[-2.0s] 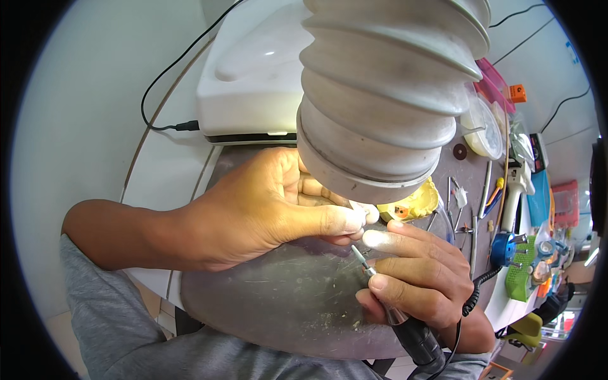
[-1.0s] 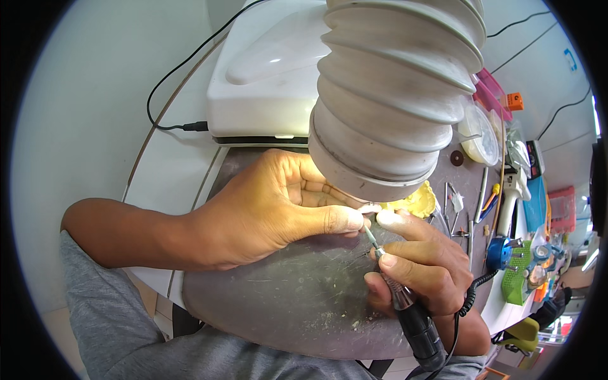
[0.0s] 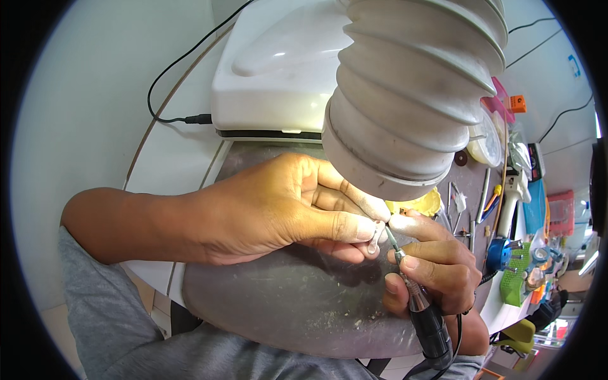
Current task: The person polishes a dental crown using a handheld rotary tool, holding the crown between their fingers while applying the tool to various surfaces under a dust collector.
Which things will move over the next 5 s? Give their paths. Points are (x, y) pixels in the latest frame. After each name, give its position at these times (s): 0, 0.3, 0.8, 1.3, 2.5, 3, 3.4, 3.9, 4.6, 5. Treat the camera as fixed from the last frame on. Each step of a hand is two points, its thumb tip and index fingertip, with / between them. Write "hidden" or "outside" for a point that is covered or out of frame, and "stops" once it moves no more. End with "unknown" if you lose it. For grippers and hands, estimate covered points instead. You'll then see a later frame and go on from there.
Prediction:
small white dental crown piece: (375, 237) (374, 239) (375, 239) (374, 238) (377, 217) (380, 223) stops
left hand: (369, 229)/(376, 214) (368, 228)/(376, 215) (367, 226)/(375, 219) (367, 228)/(375, 221) (371, 214)/(380, 196) (372, 227)/(378, 213) (373, 232)/(372, 221) stops

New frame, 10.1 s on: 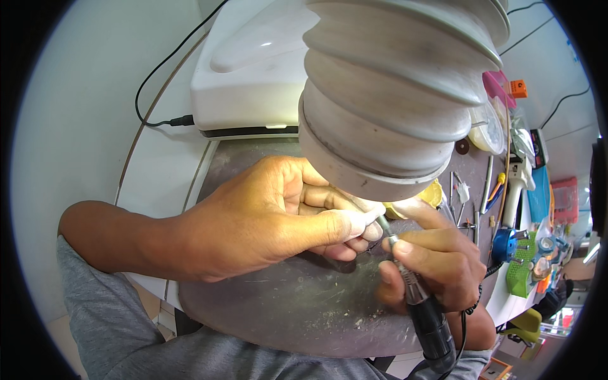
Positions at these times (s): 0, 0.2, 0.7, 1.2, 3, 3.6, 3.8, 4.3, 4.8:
left hand: (358, 221)/(366, 203) (360, 221)/(371, 194) (357, 225)/(370, 190) (361, 230)/(372, 202) stops

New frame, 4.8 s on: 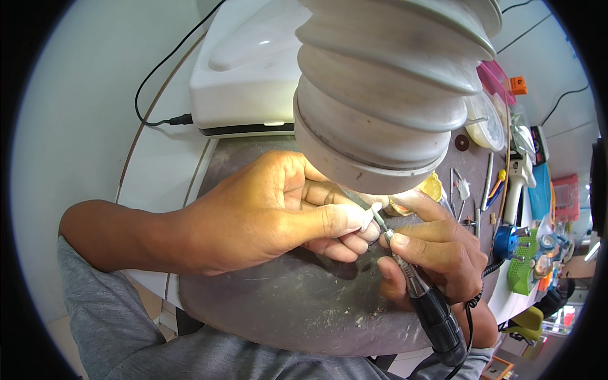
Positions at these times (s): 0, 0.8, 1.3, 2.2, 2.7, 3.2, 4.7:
left hand: (357, 214)/(366, 196) (354, 216)/(363, 198) (354, 217)/(364, 200) (361, 227)/(370, 198) (358, 225)/(366, 203) stops
right hand: (371, 264)/(390, 242) (368, 266)/(388, 243) (373, 264)/(397, 244) (384, 267)/(412, 244) (374, 274)/(395, 250) (378, 268)/(399, 247) (374, 271)/(395, 250)

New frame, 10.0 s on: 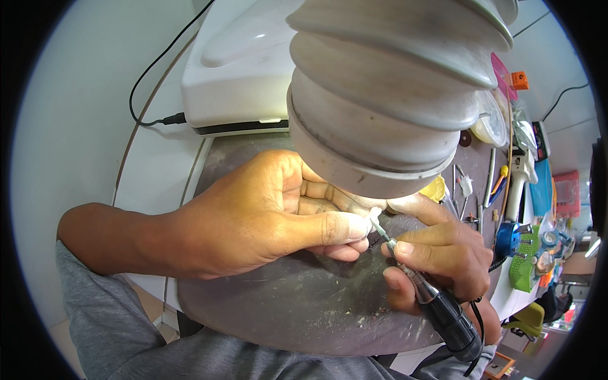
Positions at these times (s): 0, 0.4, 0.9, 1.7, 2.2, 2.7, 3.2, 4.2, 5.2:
small white dental crown piece: (372, 218) (370, 218) (370, 219) (368, 218) (367, 215) (368, 220) (367, 219) (349, 210) (356, 244)
black and silver rotary handpiece: (429, 295) (429, 292) (430, 293) (419, 312) (425, 298) (422, 293) (422, 293) (533, 284) (496, 230)
left hand: (359, 227)/(366, 201) (356, 224)/(367, 201) (356, 222)/(367, 199) (358, 218)/(368, 191) (355, 225)/(363, 201) (355, 230)/(363, 202) (357, 229)/(366, 206) (342, 220)/(367, 205) (371, 235)/(362, 233)
right hand: (378, 272)/(398, 249) (379, 269)/(398, 245) (377, 270)/(398, 248) (368, 283)/(382, 265) (377, 265)/(399, 245) (373, 262)/(392, 241) (373, 264)/(392, 244) (544, 256)/(517, 278) (488, 255)/(492, 250)

